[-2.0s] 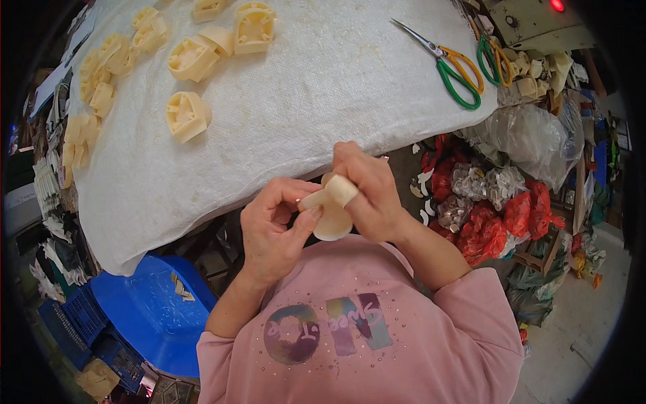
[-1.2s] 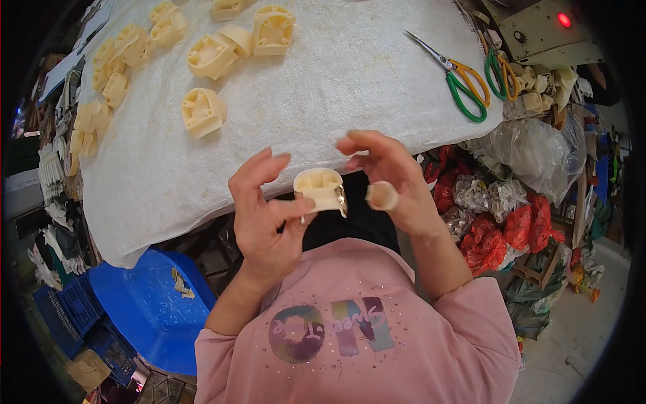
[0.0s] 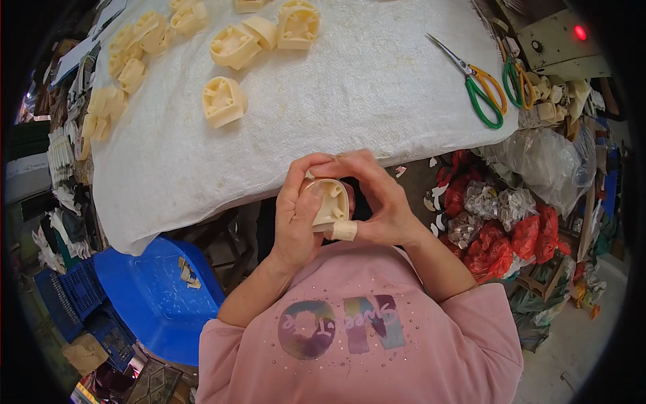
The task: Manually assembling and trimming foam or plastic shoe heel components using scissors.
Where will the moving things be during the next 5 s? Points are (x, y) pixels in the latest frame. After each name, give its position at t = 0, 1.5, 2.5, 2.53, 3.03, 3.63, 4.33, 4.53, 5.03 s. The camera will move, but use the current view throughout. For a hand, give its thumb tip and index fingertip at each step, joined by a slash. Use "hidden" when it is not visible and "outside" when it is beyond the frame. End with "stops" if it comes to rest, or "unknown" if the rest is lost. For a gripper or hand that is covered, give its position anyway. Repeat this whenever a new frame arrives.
cream plastic heel with gold wrap: (328, 204) (336, 197) (325, 187) (326, 188) (332, 175) (320, 172) (340, 184) (343, 189) (347, 179)
left hand: (321, 183)/(324, 149) (311, 173)/(322, 164) (295, 161)/(311, 146) (295, 162)/(312, 147) (332, 189)/(315, 131) (247, 161)/(304, 120) (337, 200)/(329, 154) (342, 200)/(341, 156) (355, 188)/(336, 156)
right hand: (331, 226)/(334, 164) (338, 181)/(332, 160) (342, 194)/(320, 155) (343, 195)/(321, 157) (341, 191)/(333, 135) (361, 192)/(357, 122) (365, 151)/(349, 149) (352, 168)/(348, 166) (361, 152)/(340, 140)

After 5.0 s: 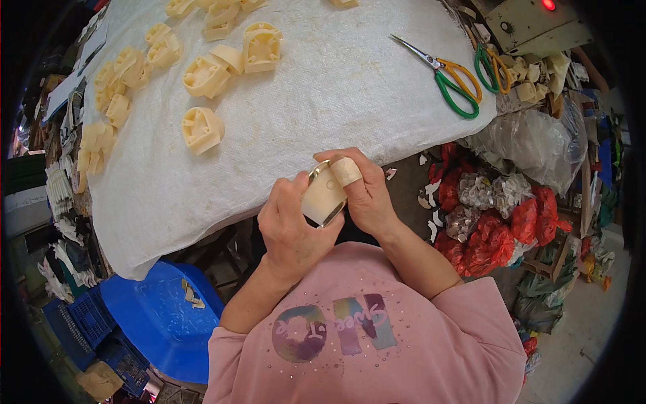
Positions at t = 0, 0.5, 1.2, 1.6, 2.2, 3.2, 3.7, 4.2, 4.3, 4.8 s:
cream plastic heel with gold wrap: (323, 195) (322, 189) (315, 181) (291, 188) (297, 177) stops
scissors with green and orange handles: (436, 64) (436, 64) (436, 64) (436, 64) (436, 66) (371, 203) (364, 199) (375, 205) (393, 188) (399, 187)
left hand: (333, 202)/(308, 175) (328, 200)/(316, 167) (337, 205)/(299, 147) (271, 217)/(292, 160) (302, 197)/(287, 154) (300, 195)/(289, 157) (299, 195)/(290, 158) (298, 194)/(289, 157) (297, 195)/(290, 156) (302, 197)/(283, 155)
right hand: (333, 168)/(313, 159) (336, 184)/(322, 149) (323, 197)/(313, 157) (331, 196)/(326, 168) (455, 106)/(453, 72) (356, 234)/(352, 216) (346, 228)/(345, 218) (359, 244)/(362, 214) (371, 233)/(382, 182) (389, 227)/(389, 174)

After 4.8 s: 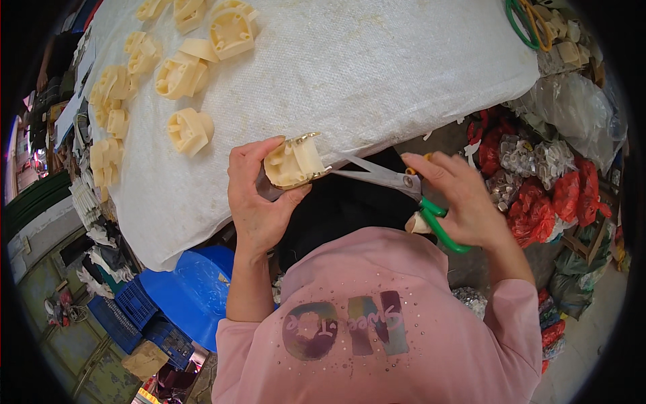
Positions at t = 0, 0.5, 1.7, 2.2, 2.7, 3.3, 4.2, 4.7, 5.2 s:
cream plastic heel with gold wrap: (294, 163) (296, 164) (300, 154) (298, 153) (295, 155) (290, 160) (237, 205) hidden hidden
scissors with green and orange handles: (410, 185) (402, 169) (488, 111) (418, 116) (414, 90) (384, 73) (441, 7) (431, 2) (434, 4)
left hand: (307, 185)/(279, 143) (311, 184)/(282, 144) (307, 176)/(280, 136) (309, 173)/(285, 131) (303, 174)/(281, 134) (304, 175)/(283, 135) (253, 203)/(211, 203) (232, 276)/(225, 284) (193, 224)/(173, 219)
right hand: (410, 218)/(408, 154) (423, 184)/(408, 143) (464, 174)/(429, 68) (371, 146)/(363, 89) (380, 122)/(360, 63) (342, 103)/(331, 49) (457, 31)/outside (432, 31)/outside outside

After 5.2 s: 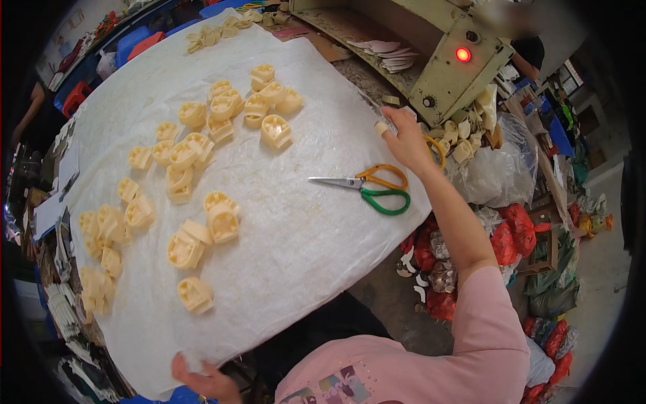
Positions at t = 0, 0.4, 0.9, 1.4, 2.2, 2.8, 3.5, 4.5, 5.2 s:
bunch of white-backed wrapping strips: hidden hidden hidden hidden (408, 32) (292, 249) (230, 324) (239, 322) (251, 314)
left hand: (199, 361)/(181, 356) (285, 314)/(278, 296) (286, 320)/(281, 307) (286, 320)/(279, 309) (290, 321)/(279, 305) (284, 316)/(268, 288) (220, 352)/(198, 331) (252, 355)/(244, 349) (265, 342)/(255, 327)
right hand: (380, 129)/(382, 111) (377, 65)/(381, 51) (386, 53)/(384, 48) (383, 49)/(376, 44) (409, 30)/(410, 24) (316, 245)/(282, 225) (265, 325)/(251, 318) (260, 314)/(252, 314) (275, 253)/(261, 248)

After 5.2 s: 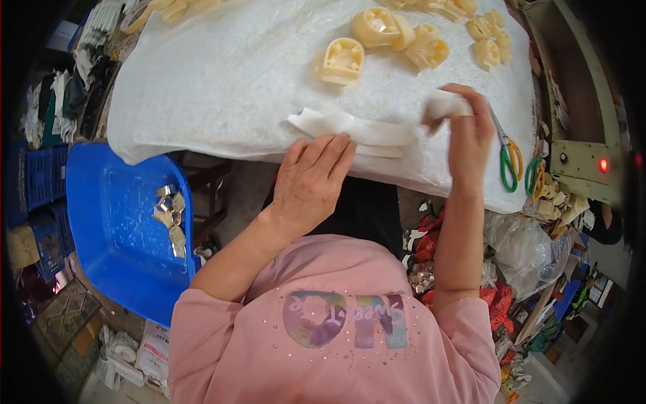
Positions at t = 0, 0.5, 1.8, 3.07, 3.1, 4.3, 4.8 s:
bunch of white-backed wrapping strips: (353, 133) (333, 129) (343, 130) stops
cream plastic heel block: (428, 50) (428, 50) (416, 179) (406, 180) (404, 177) (392, 179) (383, 191)
single white-backed gold strip: hidden hidden (344, 138) (364, 156) (364, 154) (366, 181) (358, 204)
left hand: (334, 172)/(350, 147) (366, 130)/(379, 115) (367, 140)/(390, 126) (346, 152)/(357, 147) (347, 153)/(355, 149) (364, 175)/(366, 156) (374, 192)/(386, 189)
right hand: (451, 108)/(444, 92) (370, 171)/(378, 149) (411, 179)/(435, 171) (400, 191)/(407, 176) (400, 192)/(404, 178) (392, 197)/(389, 181) (386, 211)/(383, 201)

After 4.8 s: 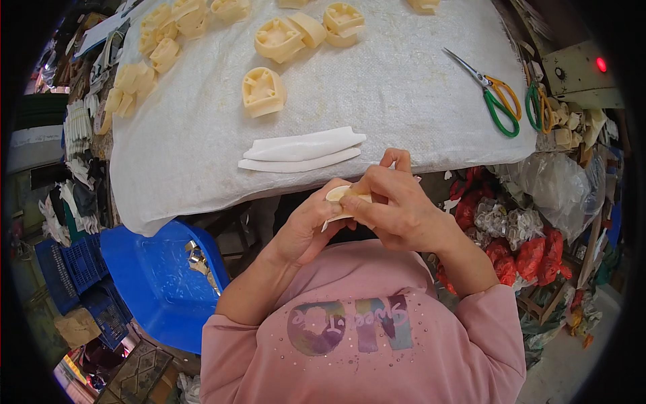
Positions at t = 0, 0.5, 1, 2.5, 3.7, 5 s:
cream plastic heel block: (344, 201) (350, 198) (352, 209) (354, 204) (369, 214) (369, 209)
single white-backed gold strip: (328, 219) (338, 198) (342, 206) (380, 180) (384, 214) (378, 194)
left hand: (338, 204)/(359, 192) (336, 216)/(331, 196) (345, 202)/(341, 195) (344, 218)/(342, 217) (352, 226)/(356, 231) (362, 204)/(355, 199)
right hand: (363, 216)/(348, 211) (364, 208)/(351, 195) (372, 215)/(354, 199) (408, 183)/(396, 167) (395, 203)/(381, 169) (382, 200)/(380, 188)

